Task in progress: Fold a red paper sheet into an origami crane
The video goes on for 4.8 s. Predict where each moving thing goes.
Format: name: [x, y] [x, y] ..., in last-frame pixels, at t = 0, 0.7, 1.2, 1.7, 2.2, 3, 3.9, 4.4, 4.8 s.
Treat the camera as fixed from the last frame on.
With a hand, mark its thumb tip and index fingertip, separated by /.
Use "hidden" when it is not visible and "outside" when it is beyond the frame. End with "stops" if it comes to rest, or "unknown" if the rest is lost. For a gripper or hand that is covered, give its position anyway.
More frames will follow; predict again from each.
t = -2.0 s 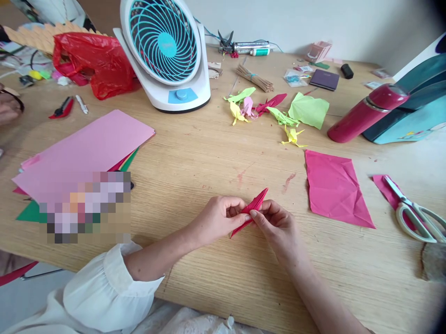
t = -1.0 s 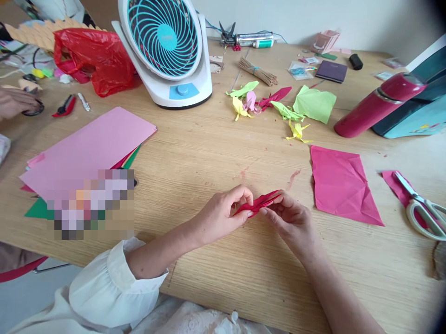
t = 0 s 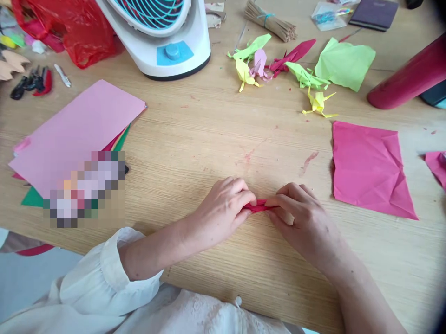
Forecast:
left hand: [250, 208]/[252, 209] [249, 209]/[249, 212] [250, 208]/[250, 211] [250, 208]/[253, 210] [250, 209]/[252, 211] [247, 216]/[253, 213] [252, 216]/[257, 213] [246, 222]/[260, 211] [238, 224]/[249, 215]
right hand: [271, 208]/[264, 210] [262, 210]/[260, 215] [267, 214]/[258, 216] [267, 211]/[261, 215] [270, 218]/[263, 219] [281, 231]/[271, 224] [276, 233]/[264, 235] [284, 225]/[278, 226] [278, 227]/[264, 218]

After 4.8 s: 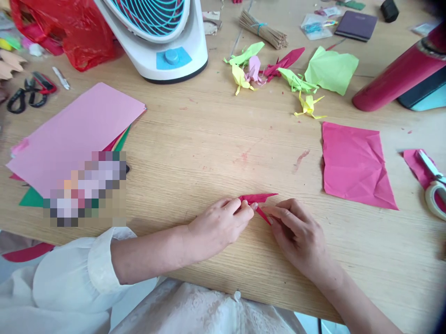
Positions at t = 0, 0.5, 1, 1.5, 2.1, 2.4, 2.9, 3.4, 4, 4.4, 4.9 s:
left hand: [237, 219]/[247, 210] [237, 221]/[254, 205] [242, 223]/[254, 205] [248, 226]/[258, 204] [247, 227]/[257, 205] [248, 226]/[257, 206] [250, 229]/[259, 206] [249, 231]/[259, 208] [243, 223]/[253, 207] [242, 219]/[251, 205] [240, 220]/[251, 206]
right hand: [274, 220]/[261, 211] [268, 225]/[257, 211] [268, 230]/[260, 215] [272, 235]/[264, 217] [280, 245]/[270, 223] [288, 250]/[275, 229] [275, 243]/[267, 219] [269, 240]/[260, 217] [258, 229]/[253, 209] stops

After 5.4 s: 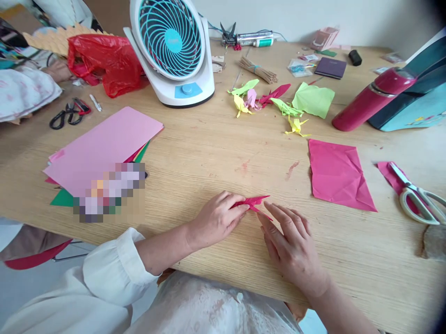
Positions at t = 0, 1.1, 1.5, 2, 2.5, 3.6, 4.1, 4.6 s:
red paper origami crane: [250, 202] [248, 211] [245, 208] [243, 209] [242, 208] [243, 207] [240, 207] [238, 207]
left hand: [244, 213]/[252, 208] [244, 214]/[243, 201] [243, 211]/[237, 205] [237, 211]/[232, 209] [236, 210]/[235, 211] [239, 213]/[236, 217] [238, 234]/[237, 221] [237, 244]/[238, 218]
right hand: [269, 229]/[258, 215] [260, 225]/[250, 216] [255, 225]/[243, 215] [254, 225]/[240, 213] [254, 226]/[239, 212] [255, 227]/[240, 213] [255, 227]/[242, 216] [251, 227]/[244, 219]

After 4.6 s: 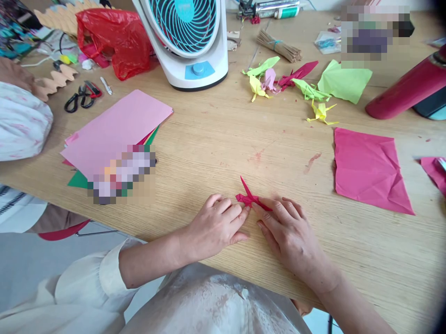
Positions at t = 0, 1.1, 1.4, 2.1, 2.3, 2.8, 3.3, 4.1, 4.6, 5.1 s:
red paper origami crane: [249, 199] [251, 199] [251, 200] [250, 199] [249, 200] [249, 201] [249, 201] [252, 201] [257, 200] [267, 181]
left hand: [247, 238]/[249, 210] [248, 207]/[241, 206] [245, 213]/[243, 207] [237, 220]/[250, 207] [237, 228]/[249, 206] [229, 237]/[245, 214] [225, 246]/[240, 219] [233, 232]/[236, 223] [250, 198]/[244, 193] [269, 188]/[264, 186]
right hand: [263, 221]/[255, 212] [265, 222]/[252, 210] [267, 222]/[250, 207] [267, 224]/[251, 206] [268, 224]/[250, 207] [267, 224]/[251, 211] [267, 223]/[253, 210] [264, 213]/[257, 197] [266, 208]/[262, 198] [265, 194]/[267, 193]

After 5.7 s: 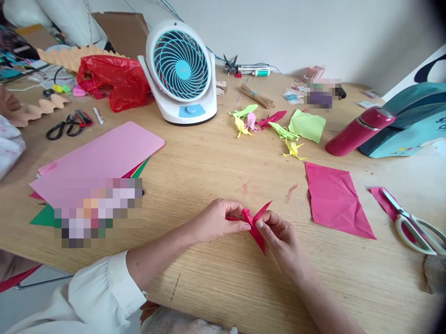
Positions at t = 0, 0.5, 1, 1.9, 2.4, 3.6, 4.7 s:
left hand: [252, 229]/[249, 226] [249, 228]/[241, 229] [252, 234]/[240, 231] [254, 223]/[247, 225] [250, 221]/[245, 227] [238, 198]/[243, 211] [258, 222]/[250, 215]
right hand: [257, 221]/[257, 229] [251, 226]/[252, 231] [251, 235]/[253, 237] [257, 227]/[254, 231] [259, 229]/[253, 227] [262, 223]/[259, 223] [253, 227]/[253, 225]

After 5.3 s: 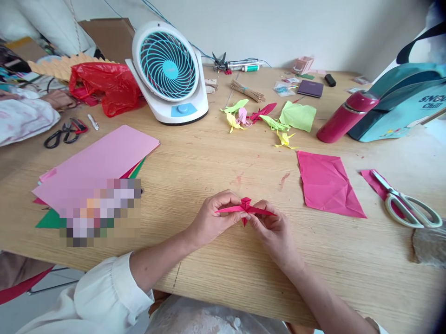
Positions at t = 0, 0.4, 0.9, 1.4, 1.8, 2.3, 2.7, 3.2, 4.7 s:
red paper origami crane: [245, 208] [237, 200] [239, 202] [249, 219] [250, 224] [243, 219] [242, 222] [244, 223] [246, 229]
left hand: [250, 213]/[246, 214] [243, 204]/[234, 212] [247, 208]/[239, 214] [250, 227]/[248, 229] [252, 224]/[244, 238] [253, 224]/[241, 229] [252, 227]/[257, 220] [254, 231]/[253, 231] [255, 237]/[254, 237]
right hand: [246, 216]/[248, 219] [237, 220]/[240, 225] [234, 223]/[241, 228] [267, 203]/[254, 218] [254, 222]/[257, 224] [250, 218]/[251, 216] [254, 211]/[253, 210] [255, 211]/[255, 214] [254, 218]/[254, 213]

